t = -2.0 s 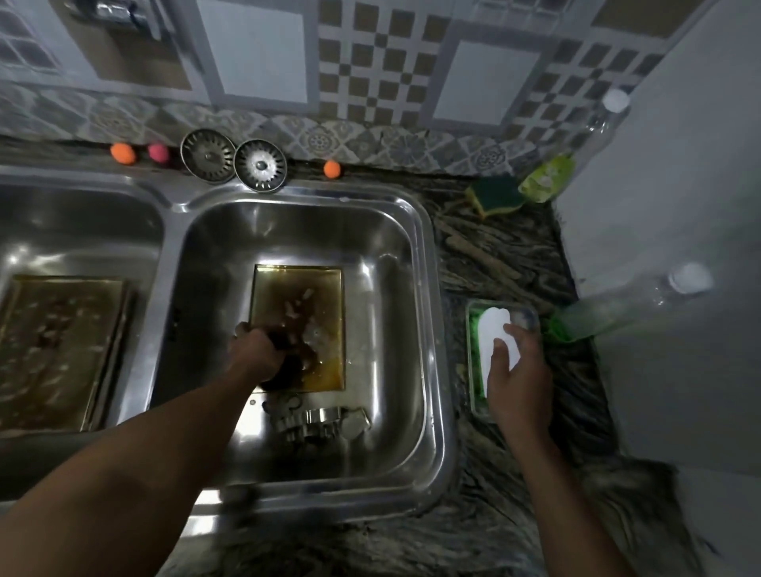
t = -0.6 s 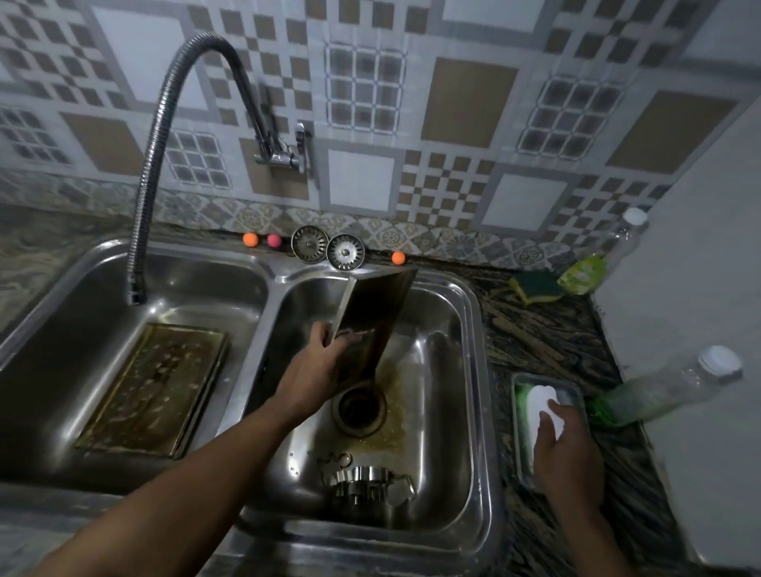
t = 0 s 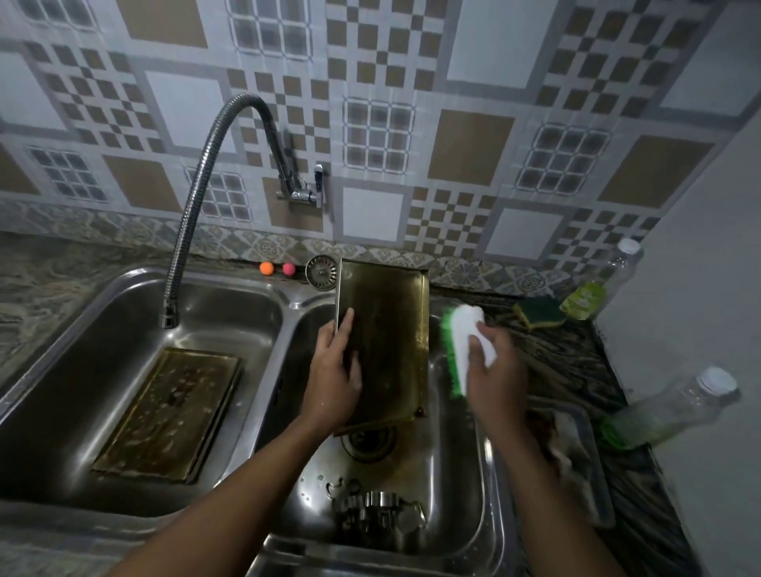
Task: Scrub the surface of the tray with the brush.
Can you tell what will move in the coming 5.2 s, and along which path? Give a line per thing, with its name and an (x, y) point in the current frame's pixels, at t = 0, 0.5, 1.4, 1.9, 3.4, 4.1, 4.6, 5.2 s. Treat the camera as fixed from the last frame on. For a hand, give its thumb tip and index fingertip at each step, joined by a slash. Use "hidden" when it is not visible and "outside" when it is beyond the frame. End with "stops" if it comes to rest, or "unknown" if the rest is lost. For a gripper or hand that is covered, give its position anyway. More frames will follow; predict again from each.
white scrub brush with green bristles: (464, 345) (360, 312) (392, 357) (362, 328) (387, 353) (408, 312) (372, 359) (350, 386)
stained rectangular metal tray: (383, 345) (387, 346) (366, 359) (375, 374) (360, 340) (390, 368) (375, 373) (359, 348)
left hand: (354, 354)/(347, 305) (350, 336)/(337, 298) (344, 344)/(325, 315) (347, 348)/(326, 318) (321, 330)/(324, 306) (350, 344)/(336, 312) (330, 344)/(323, 322) (313, 344)/(297, 311)
right hand: (472, 339)/(473, 327) (365, 305)/(364, 296) (399, 348)/(396, 336) (371, 312)/(365, 308) (398, 350)/(396, 333) (417, 297)/(414, 290) (380, 349)/(373, 338) (361, 378)/(355, 363)

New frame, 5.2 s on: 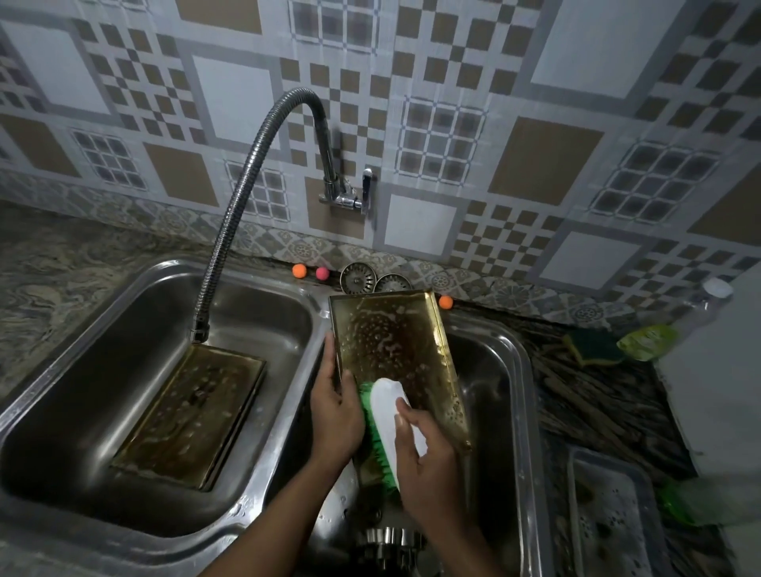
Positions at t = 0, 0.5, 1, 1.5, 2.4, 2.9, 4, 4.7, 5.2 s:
white scrub brush with green bristles: (386, 426) (478, 358) (472, 385) (427, 377) (402, 361) (416, 348) (443, 405) (448, 412) (460, 379)
stained rectangular metal tray: (396, 378) (406, 355) (420, 364) (396, 364) (406, 410) (412, 407) (398, 395) (391, 389) (401, 399)
left hand: (346, 369)/(332, 330) (346, 362)/(363, 324) (431, 418)/(425, 358) (401, 427)/(409, 381) (391, 416)/(383, 346) (404, 410)/(391, 336) (364, 364)/(359, 328) (355, 359)/(349, 325) (361, 368)/(348, 328)
right hand: (400, 418)/(393, 399) (445, 370)/(453, 352) (451, 368)/(450, 381) (411, 365)/(414, 381) (421, 350)/(420, 327) (435, 335)/(433, 318) (457, 399)/(458, 371) (465, 407)/(468, 378) (477, 375)/(476, 348)

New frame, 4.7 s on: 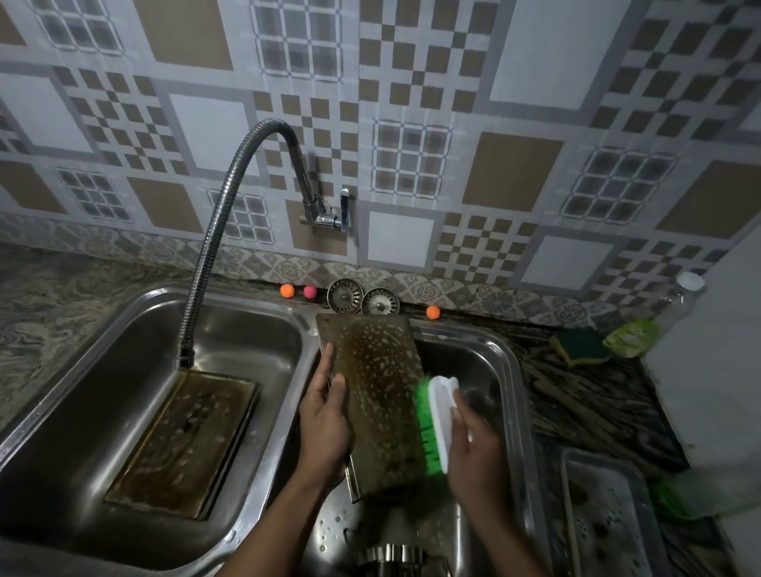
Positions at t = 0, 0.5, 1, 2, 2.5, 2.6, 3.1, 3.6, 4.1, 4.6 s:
white scrub brush with green bristles: (438, 421) (447, 387) (384, 383) (396, 452) (431, 390) (437, 391) (492, 377) (515, 398) (450, 420) (221, 398)
stained rectangular metal tray: (378, 402) (389, 412) (397, 433) (368, 379) (386, 383) (396, 381) (416, 395) (425, 370) (384, 393) (200, 407)
left hand: (341, 375)/(334, 341) (348, 384)/(333, 345) (360, 385)/(357, 350) (328, 353)/(315, 327) (407, 384)/(410, 366) (414, 384)/(418, 359) (359, 404)/(371, 385) (349, 383)/(362, 373) (288, 420)/(306, 402) (116, 410)/(133, 390)
right hand: (454, 415)/(455, 386) (463, 382)/(460, 356) (403, 371)/(396, 348) (415, 442)/(413, 410) (395, 449)/(402, 396) (409, 431)/(411, 397) (468, 406)/(473, 386) (479, 407)/(485, 412) (418, 425)/(429, 417) (191, 416)/(202, 411)

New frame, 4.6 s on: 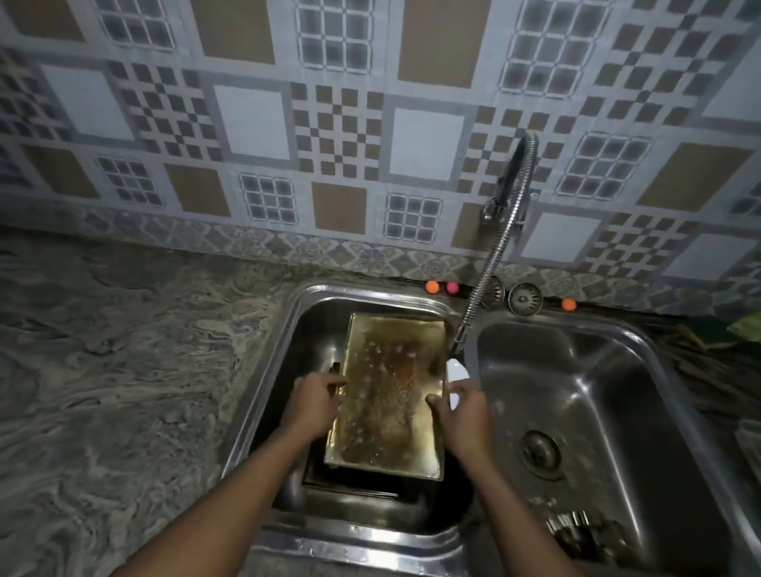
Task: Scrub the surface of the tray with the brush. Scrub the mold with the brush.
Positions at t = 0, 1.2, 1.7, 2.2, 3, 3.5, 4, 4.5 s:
white scrub brush with green bristles: (457, 381) (417, 417) (419, 384) (566, 413) outside outside outside (637, 419)
stained rectangular metal tray: (390, 394) (361, 433) (359, 425) stops
small metal cookie-cutter mold: hidden hidden hidden hidden hidden (587, 523) (600, 468) (593, 408)
left hand: (339, 395)/(347, 377) (309, 437)/(322, 397) (346, 413)/(346, 393) (502, 430)/(494, 403) (613, 518)/(600, 517) (594, 518)/(575, 513) (617, 494)/(592, 454) (617, 426)/(595, 396)
right hand: (430, 397)/(440, 392) (404, 438)/(410, 422) (425, 397)/(416, 382) (581, 416)/(581, 396) outside outside outside (652, 401)/(643, 388)

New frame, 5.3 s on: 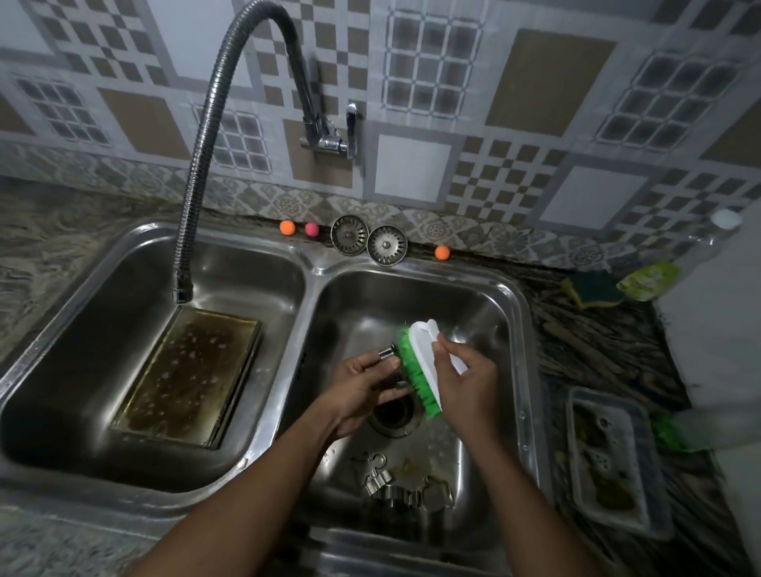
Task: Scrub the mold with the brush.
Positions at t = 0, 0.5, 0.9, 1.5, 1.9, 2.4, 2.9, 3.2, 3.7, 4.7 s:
white scrub brush with green bristles: (424, 363) (418, 371) (436, 359) (418, 369) (428, 372) (421, 372) (423, 385) (441, 404) (425, 385) (429, 381)
small metal cookie-cutter mold: (390, 362) (386, 371) (397, 378) (384, 368) (387, 358) (393, 361) (389, 361) (405, 371) (392, 372) (394, 374)
left hand: (400, 366)/(406, 354) (406, 396)/(401, 353) (409, 404)/(398, 339) (398, 348)/(405, 360) (390, 344)/(397, 347) (399, 360)/(412, 354) (399, 370)/(400, 352) (408, 386)/(409, 362) (397, 374)/(404, 364) (410, 382)/(406, 355)
right hand: (437, 345)/(437, 335) (431, 353)/(428, 342) (443, 338)/(441, 332) (431, 358)/(432, 347) (439, 354)/(440, 344) (430, 359)/(431, 345) (432, 356)/(428, 357) (432, 370)/(430, 374) (428, 369)/(428, 357) (444, 359)/(443, 350)

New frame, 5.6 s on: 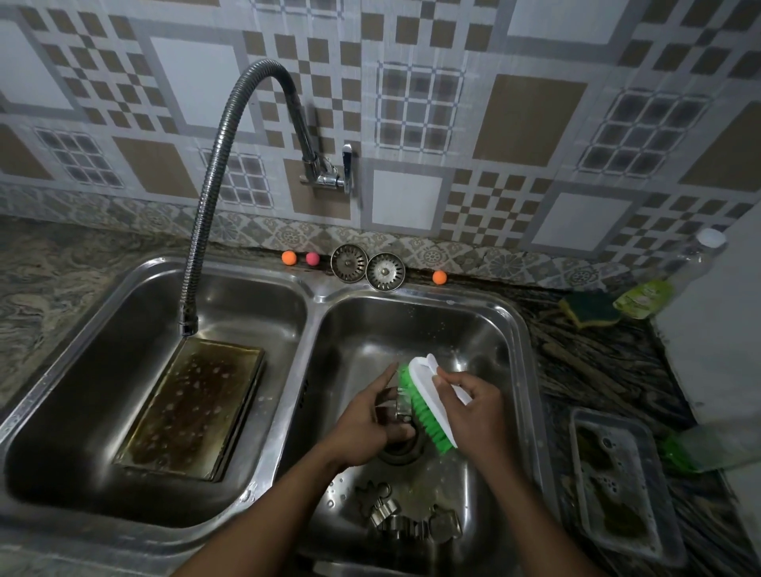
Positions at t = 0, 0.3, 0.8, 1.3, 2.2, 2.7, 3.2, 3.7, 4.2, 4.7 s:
white scrub brush with green bristles: (429, 399) (426, 403) (417, 406) (418, 410) (365, 418) (451, 395) (610, 459) (615, 465) (430, 419) (438, 415)
small metal cookie-cutter mold: (396, 406) (388, 390) (384, 391) (381, 385) (244, 460) stops
small metal cookie-cutter mold: (384, 512) (384, 512) (384, 512) (384, 512) (384, 512) (384, 512) (384, 502) (385, 493) (401, 424) (400, 417)
left hand: (411, 433)/(398, 365) (402, 384)/(397, 378) (394, 388)/(401, 376) (396, 396)/(393, 371) (257, 455)/(251, 449) (356, 415)/(350, 389) (394, 508)/(396, 495) (381, 510)/(393, 488) (416, 444)/(420, 418) (416, 431)/(416, 407)
right hand: (439, 378)/(437, 372) (438, 385)/(436, 376) (424, 389)/(423, 381) (426, 388)/(425, 383) (372, 406)/(366, 394) (462, 389)/(462, 371) (622, 451)/(623, 435) (626, 460)/(631, 443) (439, 409)/(438, 391) (447, 405)/(445, 391)

